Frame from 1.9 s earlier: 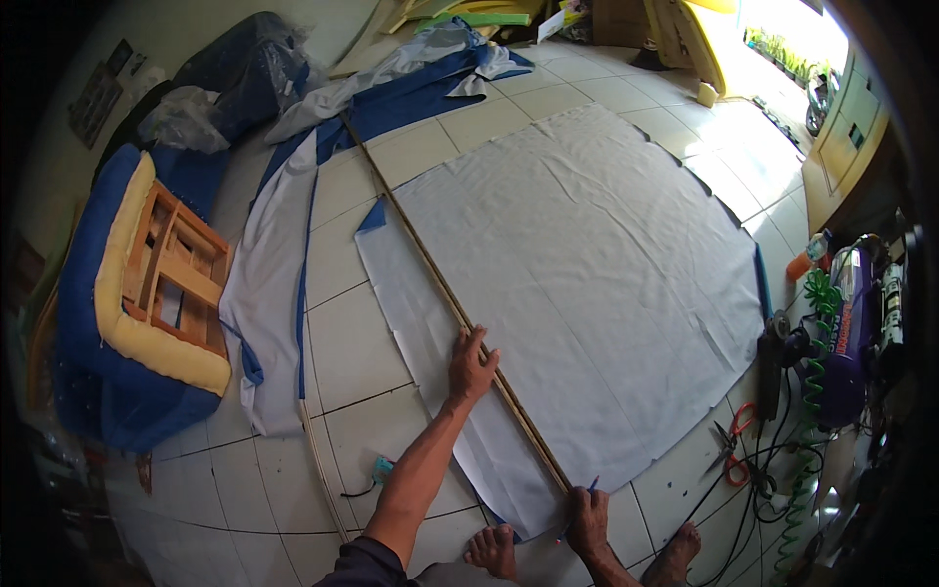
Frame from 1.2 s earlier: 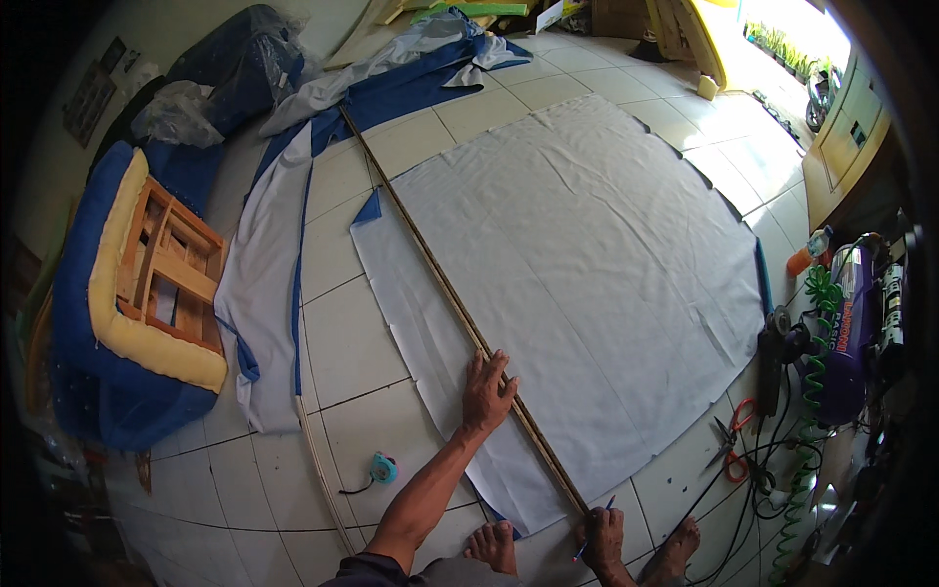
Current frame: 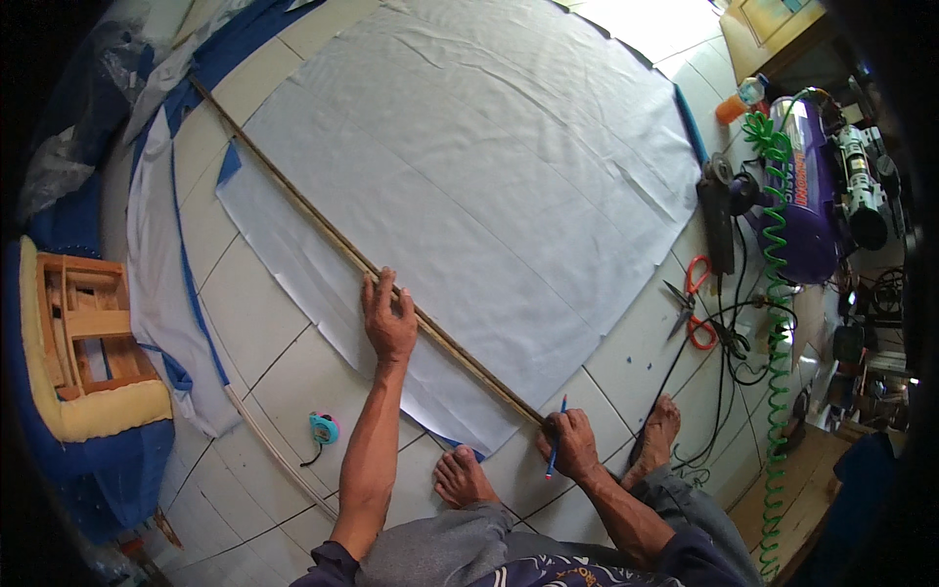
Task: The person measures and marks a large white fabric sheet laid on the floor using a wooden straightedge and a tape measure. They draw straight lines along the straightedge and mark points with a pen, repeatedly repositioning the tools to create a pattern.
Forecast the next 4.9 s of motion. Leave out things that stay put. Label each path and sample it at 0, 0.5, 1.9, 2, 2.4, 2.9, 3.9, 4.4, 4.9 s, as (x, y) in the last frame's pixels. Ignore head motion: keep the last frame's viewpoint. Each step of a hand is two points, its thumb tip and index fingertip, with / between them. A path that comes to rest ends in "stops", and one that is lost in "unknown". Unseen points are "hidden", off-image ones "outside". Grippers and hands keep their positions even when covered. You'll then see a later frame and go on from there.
long wooden straightedge: (361, 260) (345, 243) (324, 217) (325, 215) (327, 195) (317, 197) stops
blue pen: (558, 436) (560, 431) (566, 424) (558, 406) (526, 333) (503, 344) stops
left hand: (404, 293)/(390, 271) (387, 272)/(365, 252) (374, 240)/(345, 221) (383, 246)/(345, 217) (401, 257)/(348, 210) stops
right hand: (542, 439)/(551, 423) (548, 433)/(553, 422) (546, 413)/(555, 395) (541, 401)/(548, 377) (497, 325)/(504, 299) (491, 355)/(485, 322) stops

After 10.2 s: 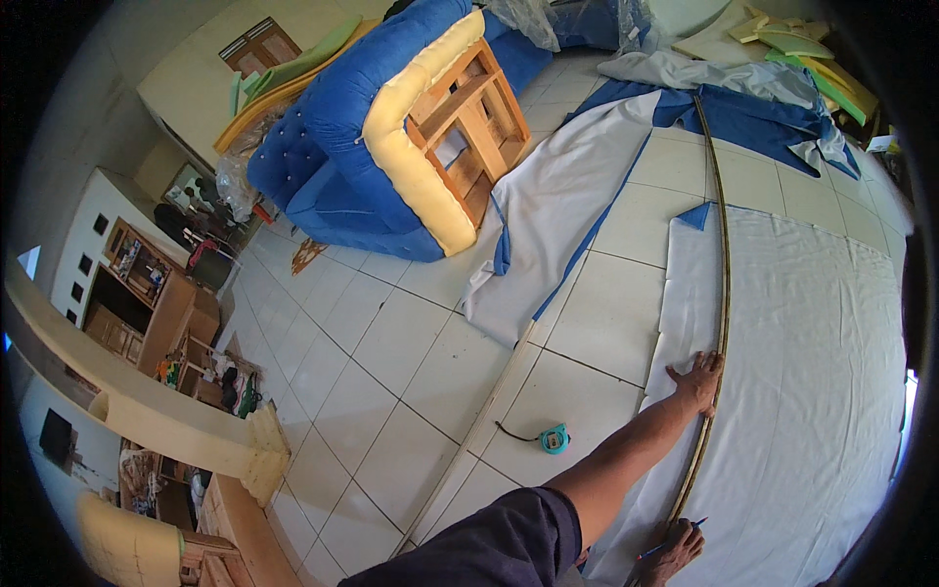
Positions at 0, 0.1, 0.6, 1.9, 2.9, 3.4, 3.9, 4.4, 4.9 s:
long wooden straightedge: (725, 326) (724, 326) (725, 325) (725, 301) stops
left hand: (707, 421)/(719, 354) (708, 421)/(719, 354) (707, 420)/(718, 355) (588, 502)/(588, 476) stops

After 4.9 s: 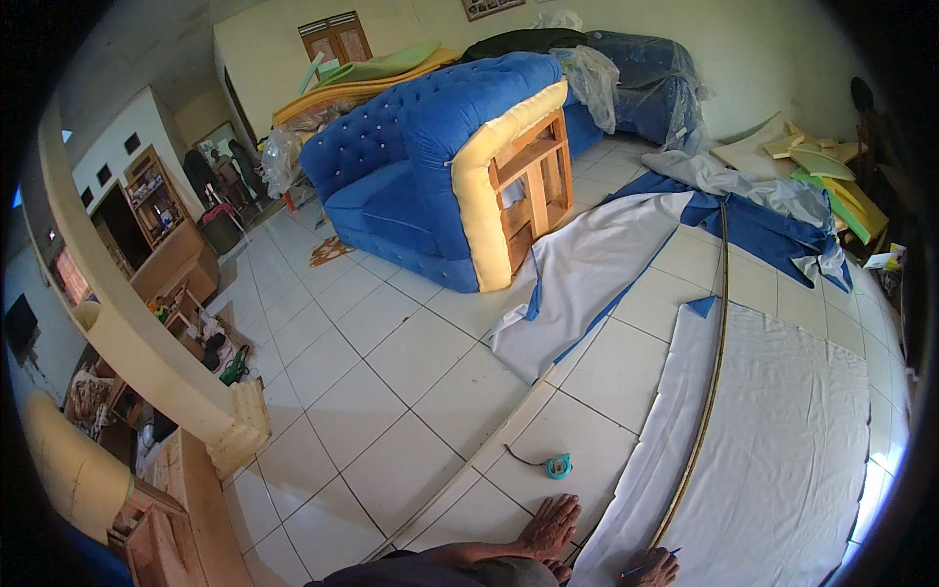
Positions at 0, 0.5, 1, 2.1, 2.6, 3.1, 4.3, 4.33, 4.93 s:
long wooden straightedge: (717, 373) (718, 374) (717, 374) (709, 398) (694, 444) (684, 452) (658, 478) (658, 478) (694, 425)
blue pen: (651, 562) (651, 563) (652, 564) (637, 572) (640, 563) (634, 562) outside outside (715, 413)
left hand: (575, 531)/(580, 507) (586, 578)/(604, 558) (578, 572)/(578, 564) (569, 579)/(574, 560) (662, 480)/(670, 461) (687, 444)/(696, 415) (686, 432)/(692, 413) (685, 433)/(692, 413) (683, 445)/(691, 425)
right hand: (642, 556)/(663, 549) (642, 554)/(661, 548) (644, 554)/(663, 548) (637, 564)/(656, 556) (632, 557)/(646, 553) (625, 559)/(642, 553) outside outside (707, 413)/(709, 419)

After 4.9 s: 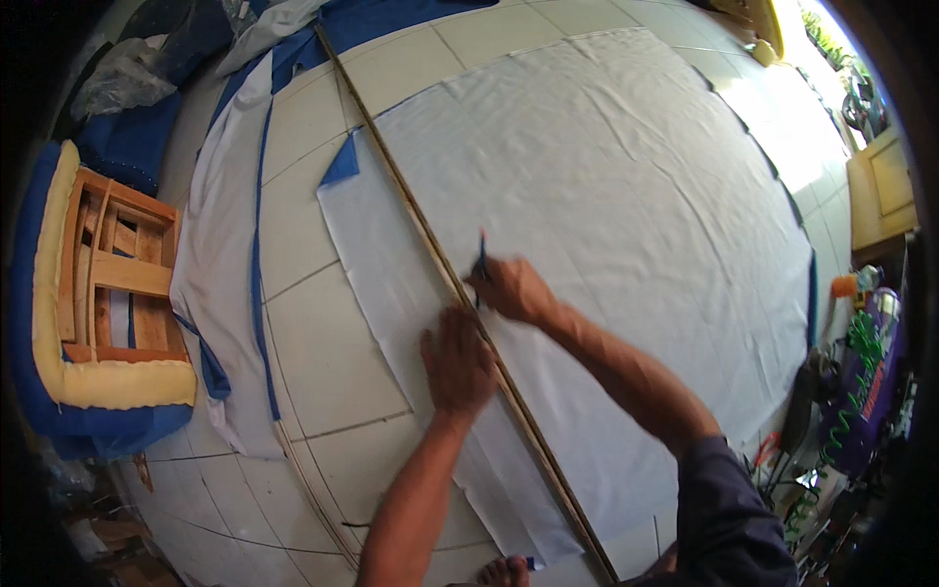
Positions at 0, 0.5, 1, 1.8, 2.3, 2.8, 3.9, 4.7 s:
long wooden straightedge: (469, 308) (417, 230) (450, 297) (587, 457) (656, 432) (718, 412) (777, 355) (792, 407)
large white fabric sheet: (587, 264) (587, 264) (587, 264) (577, 231) (485, 287) (483, 292) (483, 326) (552, 380)
blue pen: (481, 267) (388, 122) (556, 420) (623, 439) (649, 473) (692, 420) (749, 361) (671, 494)
teal tape measure: (386, 509) (386, 509) (386, 509) (386, 509) (386, 509) (386, 509) (386, 509) (367, 557)
left hand: (481, 343)/(466, 312) (490, 355)/(477, 316) (483, 343)/(470, 308) (383, 378)/(385, 385) (327, 451)/(302, 441) (388, 478)/(348, 477) (455, 514)/(436, 491) (380, 556)/(353, 550)
right hand: (471, 282)/(481, 279) (374, 122)/(382, 128) (544, 423)/(558, 421) (602, 446)/(621, 444) (632, 475)/(649, 475) (676, 421)/(687, 424) (740, 366)/(749, 356) (675, 501)/(676, 494)

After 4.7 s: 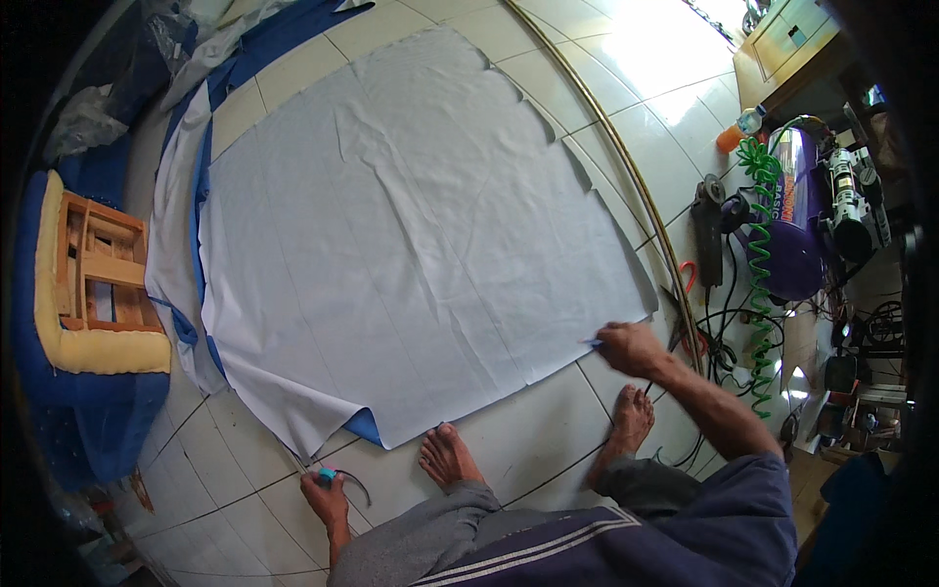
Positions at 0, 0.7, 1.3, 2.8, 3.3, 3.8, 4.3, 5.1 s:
blue pen: (594, 343) (463, 419) (489, 382) (602, 300) (623, 289) (622, 312) (629, 301) (641, 320)
teal tape measure: (326, 477) (428, 426) (440, 398) (424, 403) (422, 399) (420, 398) (408, 398) (328, 385)
left hand: (341, 480)/(315, 476) (417, 390)/(434, 401) (453, 381)/(439, 366) (442, 386)/(423, 398) (440, 381)/(422, 392) (439, 381)/(422, 392) (430, 383)/(414, 396) (336, 373)/(322, 383)
right hand: (601, 349)/(601, 344) (442, 435)/(439, 399) (460, 396)/(459, 384) (578, 309)/(590, 313) (605, 282)/(606, 293) (603, 307)/(601, 304) (609, 293)/(609, 289) (642, 346)/(636, 331)

